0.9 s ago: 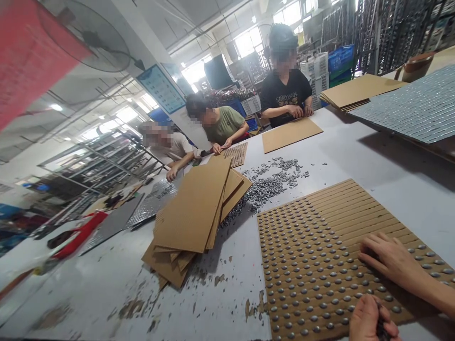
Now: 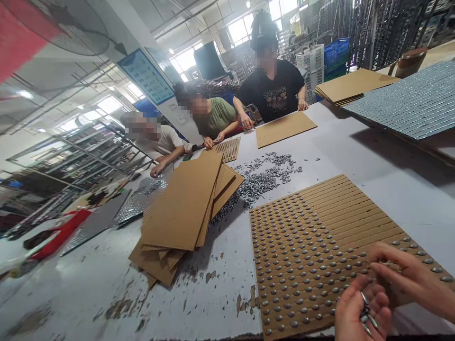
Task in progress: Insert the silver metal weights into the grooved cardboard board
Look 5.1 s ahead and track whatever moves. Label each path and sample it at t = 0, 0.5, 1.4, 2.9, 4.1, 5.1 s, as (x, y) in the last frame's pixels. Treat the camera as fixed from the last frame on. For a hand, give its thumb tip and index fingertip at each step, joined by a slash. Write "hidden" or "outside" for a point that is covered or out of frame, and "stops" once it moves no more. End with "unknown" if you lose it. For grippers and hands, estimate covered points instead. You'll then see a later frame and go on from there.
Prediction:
handful of silver metal weights: (368, 314) (379, 324) (396, 337) (375, 305) (381, 308) (383, 315)
left hand: (358, 284)/(363, 282) (375, 303)/(378, 293) (394, 312)/(390, 305) (373, 285)/(368, 279) (373, 282)/(373, 283) (380, 296)/(378, 286)
right hand: (372, 267)/(374, 275) (378, 247)/(381, 253) (360, 238)/(366, 241) (372, 265)/(372, 264) (387, 289)/(385, 282) (382, 231)/(385, 233)

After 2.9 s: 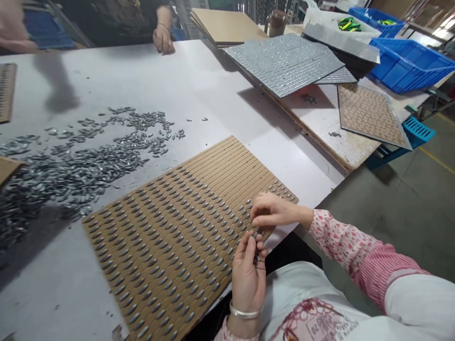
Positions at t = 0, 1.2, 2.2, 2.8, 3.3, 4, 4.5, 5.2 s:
handful of silver metal weights: (256, 254) (259, 254) (262, 256) (264, 253) stops
left hand: (254, 239)/(252, 235) (254, 237)/(255, 236) (260, 242)/(259, 235) (259, 239)/(262, 227) (260, 240)/(260, 231) (267, 243)/(266, 236) (263, 235)/(262, 232) (264, 243)/(264, 232)
right hand: (252, 223)/(254, 221) (261, 239)/(261, 232) (262, 188)/(264, 188) (261, 195)/(262, 194) (267, 216)/(266, 216) (266, 183)/(266, 184) (266, 234)/(266, 230) (273, 177)/(274, 177)

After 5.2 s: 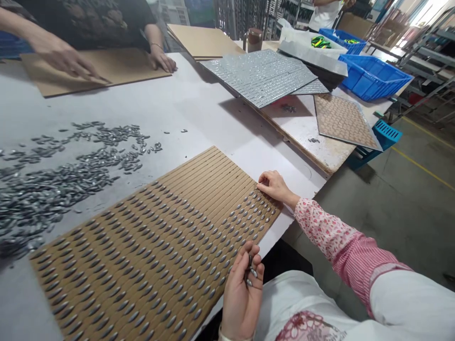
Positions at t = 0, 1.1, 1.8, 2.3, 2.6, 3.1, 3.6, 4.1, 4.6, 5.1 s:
handful of silver metal weights: (251, 271) (244, 273) (229, 279) (229, 280) (230, 277) (236, 284) (237, 280) (240, 279) (242, 278) (235, 273)
left hand: (250, 257)/(249, 245) (239, 256)/(240, 251) (226, 265)/(227, 250) (219, 264)/(224, 249) (215, 261)/(221, 246) (233, 264)/(233, 255) (230, 264)/(232, 251) (234, 262)/(236, 250) (234, 260)/(238, 247) (220, 256)/(225, 240)
right hand: (258, 186)/(259, 185) (244, 212)/(247, 207) (218, 224)/(224, 223) (217, 230)/(222, 225) (228, 270)/(230, 263) (225, 208)/(230, 209) (227, 211)/(230, 210) (224, 212)/(228, 210) (223, 213)/(229, 208) (234, 270)/(232, 262)

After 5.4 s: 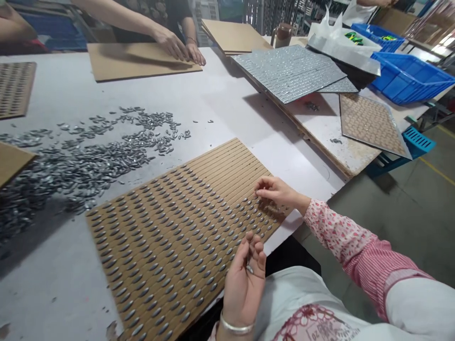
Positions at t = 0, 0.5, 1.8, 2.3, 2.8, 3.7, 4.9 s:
left hand: (248, 246)/(250, 235) (248, 244)/(251, 235) (250, 243)/(253, 227) (236, 239)/(246, 223) (241, 242)/(248, 226) (232, 242)/(241, 226) (239, 241)/(244, 229)
right hand: (256, 195)/(255, 194) (252, 192)/(255, 190) (260, 186)/(260, 188) (256, 239)/(252, 235) (265, 185)/(265, 185) (252, 268)/(251, 260) (273, 174)/(275, 175)

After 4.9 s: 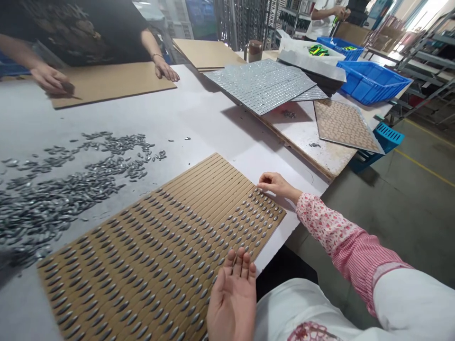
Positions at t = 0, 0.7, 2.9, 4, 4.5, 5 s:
left hand: (225, 267)/(230, 252) (158, 317)/(160, 301) unknown
right hand: (257, 187)/(260, 187) (260, 191)/(260, 193) (258, 199)/(261, 200) stops

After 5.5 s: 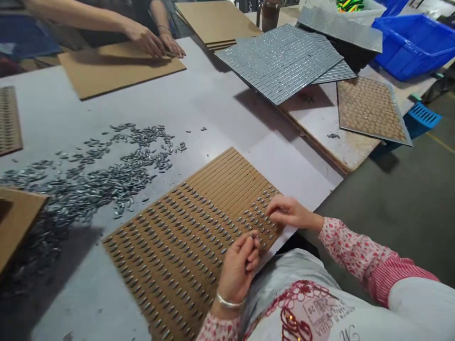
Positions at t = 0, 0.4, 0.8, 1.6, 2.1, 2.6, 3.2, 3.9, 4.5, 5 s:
handful of silver metal weights: (250, 256) (257, 258) (238, 261) (236, 257) (237, 258) (242, 259) (241, 254) (245, 252) (244, 259) (247, 248)
left hand: (251, 239)/(252, 235) (255, 240)/(259, 241) (238, 250)/(239, 244) (232, 244)/(234, 233) (235, 245)/(236, 236) (241, 245)/(240, 240) (239, 240)/(241, 233) (242, 243)/(244, 232) (243, 242)/(242, 236) (245, 237)/(244, 230)
right hand: (271, 216)/(269, 214) (259, 234)/(259, 234) (235, 217)/(238, 216) (236, 246)/(236, 243) (245, 221)/(242, 218) (242, 209)/(245, 207) (245, 214)/(246, 216) (247, 200)/(248, 202) (245, 215)/(247, 213) (251, 215)/(253, 216)

